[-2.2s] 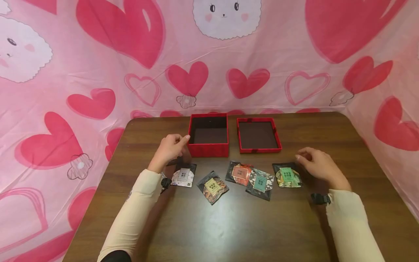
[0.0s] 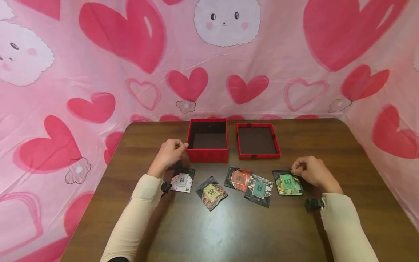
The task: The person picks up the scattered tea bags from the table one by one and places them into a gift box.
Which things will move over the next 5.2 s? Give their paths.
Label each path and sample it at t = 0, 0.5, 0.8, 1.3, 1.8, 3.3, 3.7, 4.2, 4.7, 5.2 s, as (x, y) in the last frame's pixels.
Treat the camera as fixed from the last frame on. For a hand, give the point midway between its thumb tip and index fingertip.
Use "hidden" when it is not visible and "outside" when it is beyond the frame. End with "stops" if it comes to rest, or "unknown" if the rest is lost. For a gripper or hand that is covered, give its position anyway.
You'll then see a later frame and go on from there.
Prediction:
green tea bag packet: (287, 183) (287, 179) (289, 173) (288, 164) (278, 157) (241, 141) (228, 136) (211, 130) (209, 129) (211, 145)
right hand: (295, 173) (298, 171) (301, 164) (302, 155) (291, 149) (253, 134) (240, 130) (224, 124) stops

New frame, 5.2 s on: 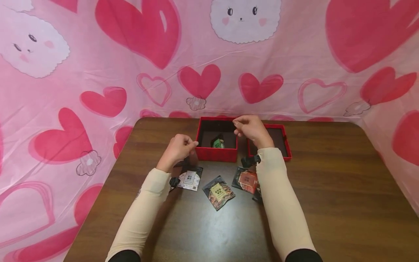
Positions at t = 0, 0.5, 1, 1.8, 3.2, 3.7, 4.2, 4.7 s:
teal tea bag packet: (257, 196) (257, 196) (257, 196) (257, 196) (257, 196) (277, 193) (273, 192) (274, 191)
right hand: (234, 122) (239, 125) (251, 133) (289, 150) (283, 187) (282, 188) (282, 190) (285, 187)

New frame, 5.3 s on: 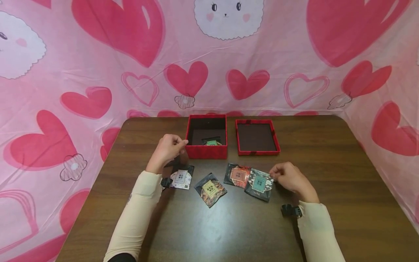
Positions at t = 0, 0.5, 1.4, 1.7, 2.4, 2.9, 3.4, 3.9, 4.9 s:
teal tea bag packet: (259, 184) (265, 169) (248, 152) (235, 143) (208, 123) (207, 123) (210, 141) stops
right hand: (273, 178) (281, 165) (264, 150) (251, 140) (224, 120) (224, 121) (224, 122) (232, 127) (255, 141)

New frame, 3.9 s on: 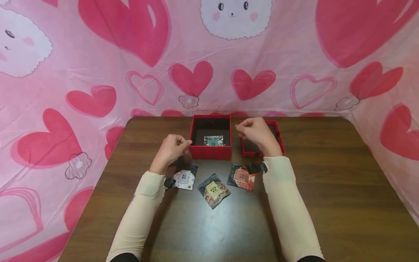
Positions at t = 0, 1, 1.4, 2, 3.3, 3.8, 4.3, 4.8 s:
red-orange tea bag packet: (242, 177) (242, 177) (242, 177) (242, 177) (242, 176) (241, 176) (244, 174) (245, 159)
right hand: (237, 128) (260, 142) (258, 153) (255, 170) (261, 174) (254, 171) (258, 168) (262, 154)

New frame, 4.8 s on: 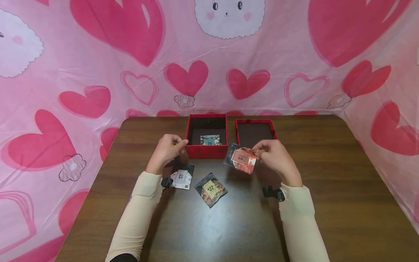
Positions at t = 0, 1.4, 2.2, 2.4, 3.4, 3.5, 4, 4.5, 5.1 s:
red-orange tea bag packet: (241, 158) (209, 127) (208, 141) stops
right hand: (257, 153) (223, 122) (222, 122) (223, 122) (228, 146) (229, 152) (230, 168) (227, 188) (225, 195)

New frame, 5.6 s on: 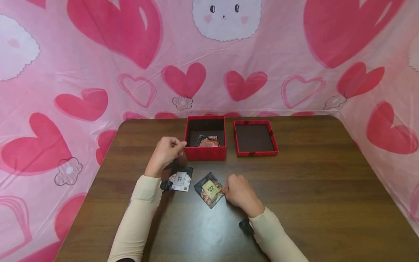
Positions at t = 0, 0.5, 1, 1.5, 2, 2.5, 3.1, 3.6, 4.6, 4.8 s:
yellow tea bag packet: (209, 190) (210, 189) (208, 187) (212, 184) (214, 180) (222, 168) (216, 146) (210, 128) (208, 141) (208, 141)
right hand: (225, 196) (224, 195) (224, 190) (228, 187) (230, 178) (239, 164) (233, 145) (225, 128) (222, 134) (218, 137)

